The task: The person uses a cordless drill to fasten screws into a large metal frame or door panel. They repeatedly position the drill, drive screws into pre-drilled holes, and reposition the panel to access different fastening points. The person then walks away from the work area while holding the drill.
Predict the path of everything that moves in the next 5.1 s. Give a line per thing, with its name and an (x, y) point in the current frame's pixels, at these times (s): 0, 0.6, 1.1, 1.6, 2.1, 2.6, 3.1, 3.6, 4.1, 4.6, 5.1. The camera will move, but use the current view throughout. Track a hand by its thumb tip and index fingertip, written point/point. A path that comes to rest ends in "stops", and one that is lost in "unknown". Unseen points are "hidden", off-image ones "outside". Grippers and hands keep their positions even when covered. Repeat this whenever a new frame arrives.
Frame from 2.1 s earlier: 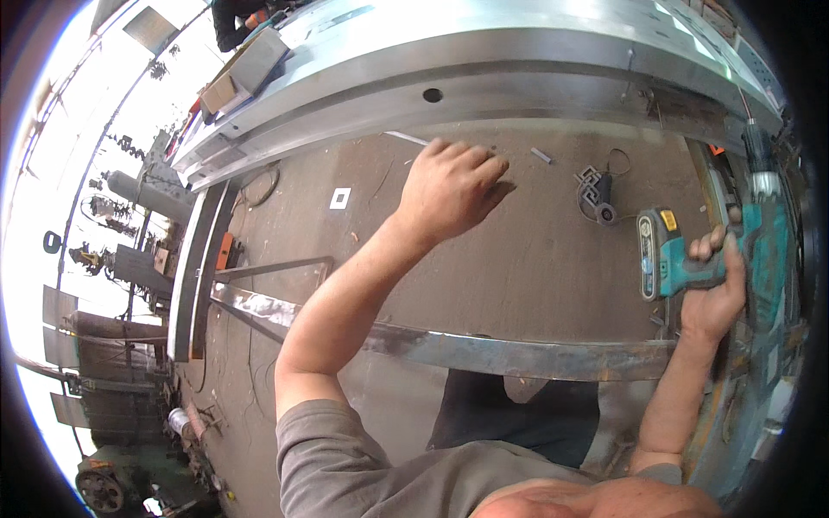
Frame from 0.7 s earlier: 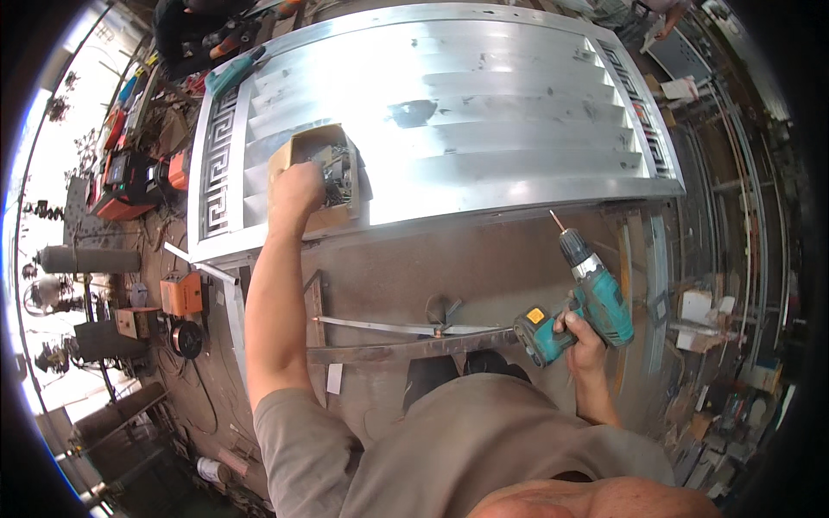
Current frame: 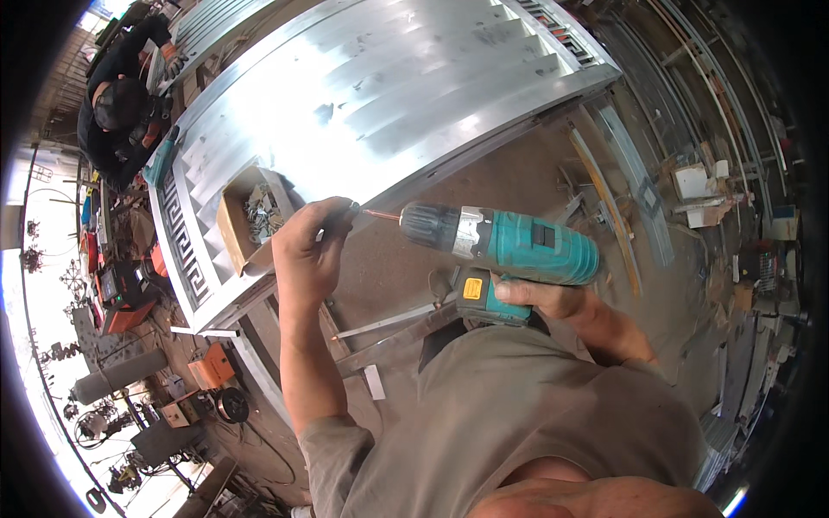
teal cordless drill: (518, 245) (546, 244) (566, 248) (636, 260) (623, 238) (563, 198) (536, 182) (542, 177) stops
small metal screw: (359, 210) (402, 195) (437, 209) (574, 182) (582, 168) (557, 129) (543, 125) (551, 127) stops
dark metal hinge: hidden hidden hidden (557, 109) (557, 109) (558, 99) (550, 94) (548, 92) (555, 99) stops
left hand: (343, 219)/(342, 203) (386, 202)/(395, 190) (412, 211)/(433, 201) (543, 178)/(556, 133) (530, 109)/(535, 98) (526, 95)/(544, 87) (530, 88)/(544, 71) (527, 85)/(542, 67) (536, 93)/(549, 73) stops
right hand: (499, 289)/(486, 270) (522, 286)/(512, 269) (550, 288)/(542, 273) (629, 282)/(608, 263) (620, 247)/(615, 244) (566, 202)/(552, 195) (537, 185)/(527, 176) (540, 183)/(537, 173) (539, 180)/(535, 171) (544, 182)/(537, 173) (546, 181)/(538, 173)

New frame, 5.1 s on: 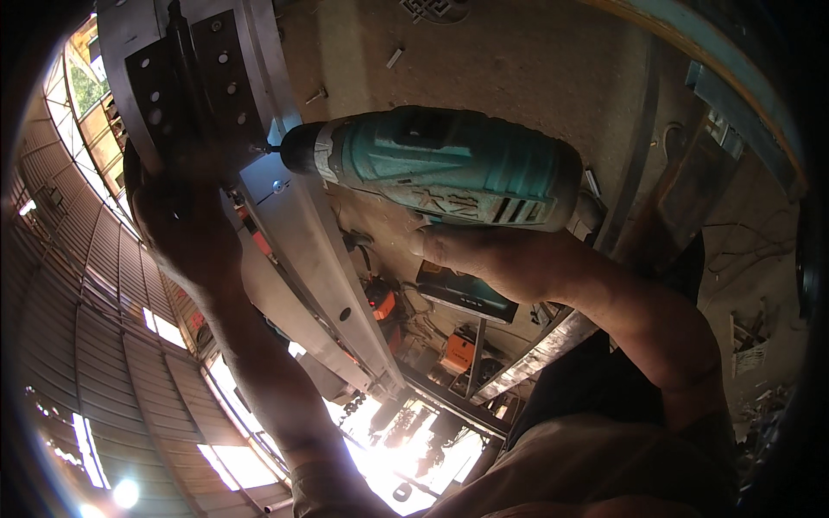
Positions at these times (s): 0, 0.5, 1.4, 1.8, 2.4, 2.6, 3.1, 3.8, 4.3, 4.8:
teal cordless drill: (433, 166) (430, 175) (418, 215) (419, 227) (418, 228) (418, 226) (420, 224) (420, 225) (422, 221) (422, 217)
left hand: (201, 154)/(146, 138) (202, 160)/(142, 148) (196, 163)/(149, 148) (195, 166)/(151, 153) (193, 170)/(142, 155) (191, 167)/(141, 154) (194, 166)/(140, 151) (195, 164)/(141, 154) (198, 163)/(175, 165) (201, 159)/(181, 170)
right hand: (418, 247)/(405, 214) (417, 250)/(406, 214) (412, 276)/(386, 223) (418, 299)/(391, 232) (422, 306)/(394, 227) (417, 298)/(392, 222) (422, 301)/(391, 231) (425, 297)/(397, 231) (426, 298)/(401, 228) (436, 321)/(410, 226)

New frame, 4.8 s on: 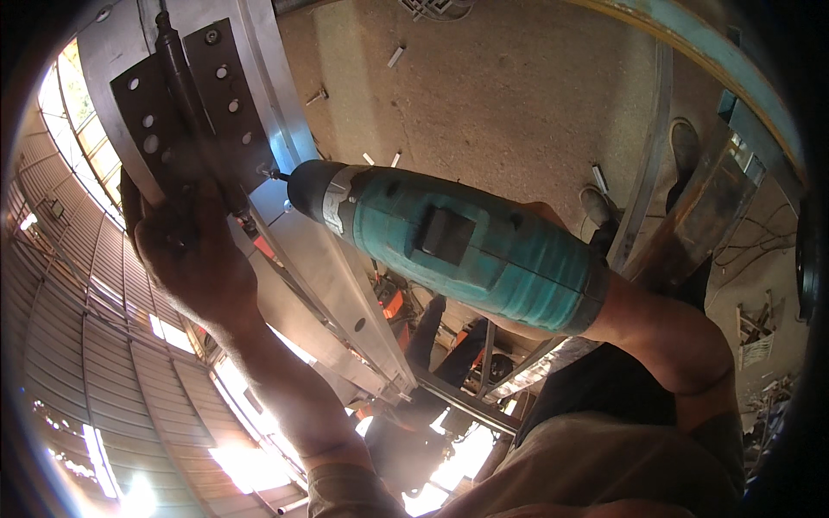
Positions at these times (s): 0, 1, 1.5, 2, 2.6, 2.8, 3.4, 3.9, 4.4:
teal cordless drill: (447, 240) (436, 257) (429, 257) (434, 261) (440, 252) (437, 254) stops
left hand: (205, 181)/(183, 193) (200, 187)/(158, 183) (203, 188)/(183, 189) (205, 184)/(184, 192) (206, 180)/(180, 182) (205, 183)/(181, 186) (205, 185)/(191, 211) (204, 183)/(187, 184) (204, 185)/(171, 175)
right hand: (463, 344)/(435, 250) (446, 329)/(437, 253) (452, 325)/(440, 249) (438, 305)/(413, 199) (451, 341)/(437, 262) (450, 308)/(428, 260) (447, 327)/(438, 250) (450, 321)/(441, 245) (449, 297)/(442, 247)

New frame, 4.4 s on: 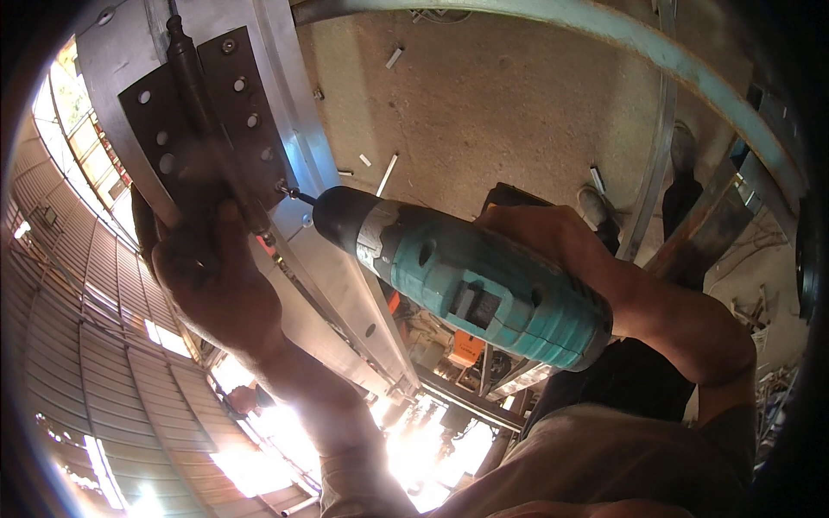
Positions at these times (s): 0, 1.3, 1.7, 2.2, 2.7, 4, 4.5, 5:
left hand: (221, 202)/(183, 191) (222, 203)/(175, 185) (223, 201)/(170, 194) (220, 207)/(176, 187) (221, 200)/(204, 227) (227, 204)/(189, 184) (230, 201)/(208, 210) (229, 200)/(211, 222)
right hand: (484, 314)/(473, 265) (482, 302)/(479, 246) (488, 288)/(484, 240) (494, 288)/(492, 231) (494, 269)/(486, 216) (487, 286)/(484, 211) (497, 278)/(488, 207) (502, 265)/(488, 209)

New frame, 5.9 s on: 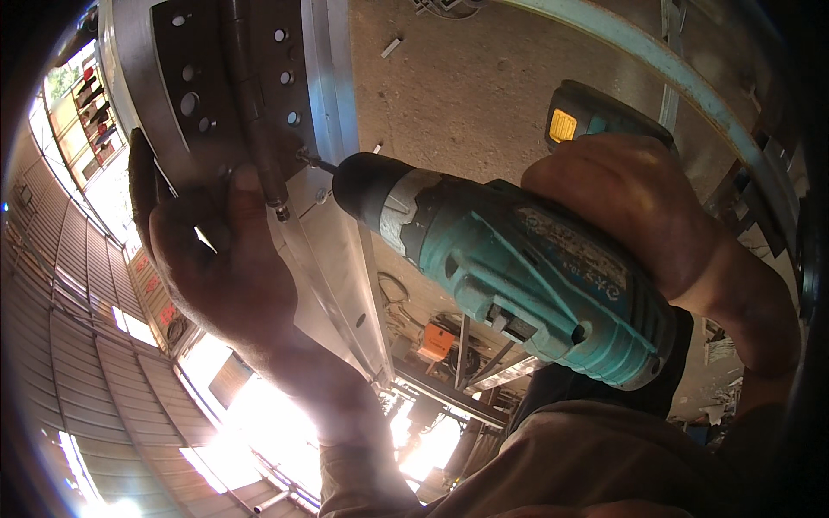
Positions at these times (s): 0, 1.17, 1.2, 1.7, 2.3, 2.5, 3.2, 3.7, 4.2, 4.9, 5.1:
teal cordless drill: (508, 264) (503, 262) (503, 262) (502, 262) (499, 259) (498, 258) (495, 256) (500, 258) (492, 253) stops
left hand: (247, 172)/(223, 203) (243, 167)/(216, 197) (242, 166)/(216, 196) (236, 162)/(208, 195) (237, 160)/(202, 170) (236, 162)/(198, 164) (234, 165)/(209, 199) stops
right hand: (540, 257)/(540, 203) (550, 257)/(530, 193) (551, 258)/(528, 192) (561, 260)/(512, 167) (547, 260)/(509, 176) (551, 259)/(501, 164) (546, 256)/(493, 158) (563, 252)/(503, 163) (542, 256)/(485, 146) stops

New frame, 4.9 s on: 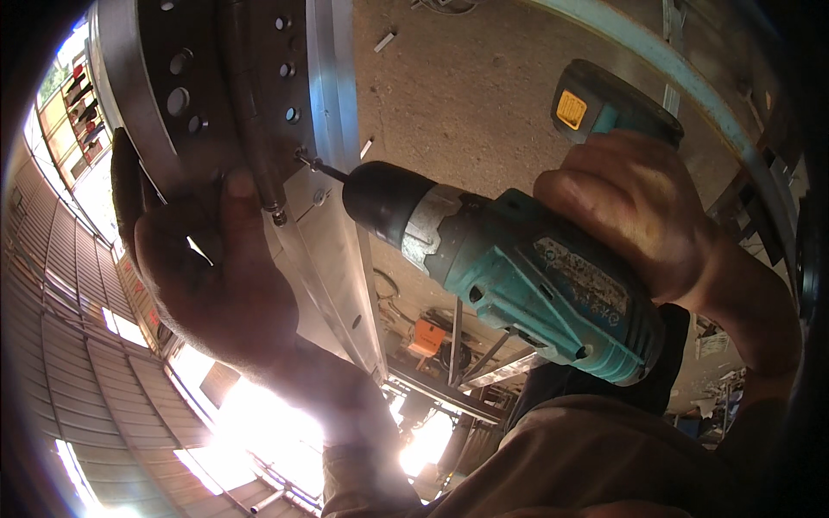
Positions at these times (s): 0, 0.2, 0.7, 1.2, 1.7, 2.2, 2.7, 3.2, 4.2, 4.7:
teal cordless drill: (516, 268) (517, 267) (515, 268) (518, 268) (516, 267) (515, 265) (513, 263) (517, 261) (515, 255) (513, 251)
left hand: (242, 170)/(212, 208) (241, 169)/(206, 207) (239, 172)/(207, 204) (237, 172)/(208, 197) (236, 173)/(203, 185) (232, 172)/(189, 166) (239, 170)/(177, 166) (240, 171)/(186, 164) (235, 167)/(185, 163) (239, 168)/(198, 150)
right hand: (562, 263)/(529, 167) (560, 264)/(531, 165) (558, 271)/(524, 173) (561, 274)/(528, 173) (561, 267)/(521, 170) (561, 263)/(520, 172) (564, 264)/(518, 171) (567, 260)/(527, 168) (567, 255)/(529, 168) (551, 238)/(524, 172)

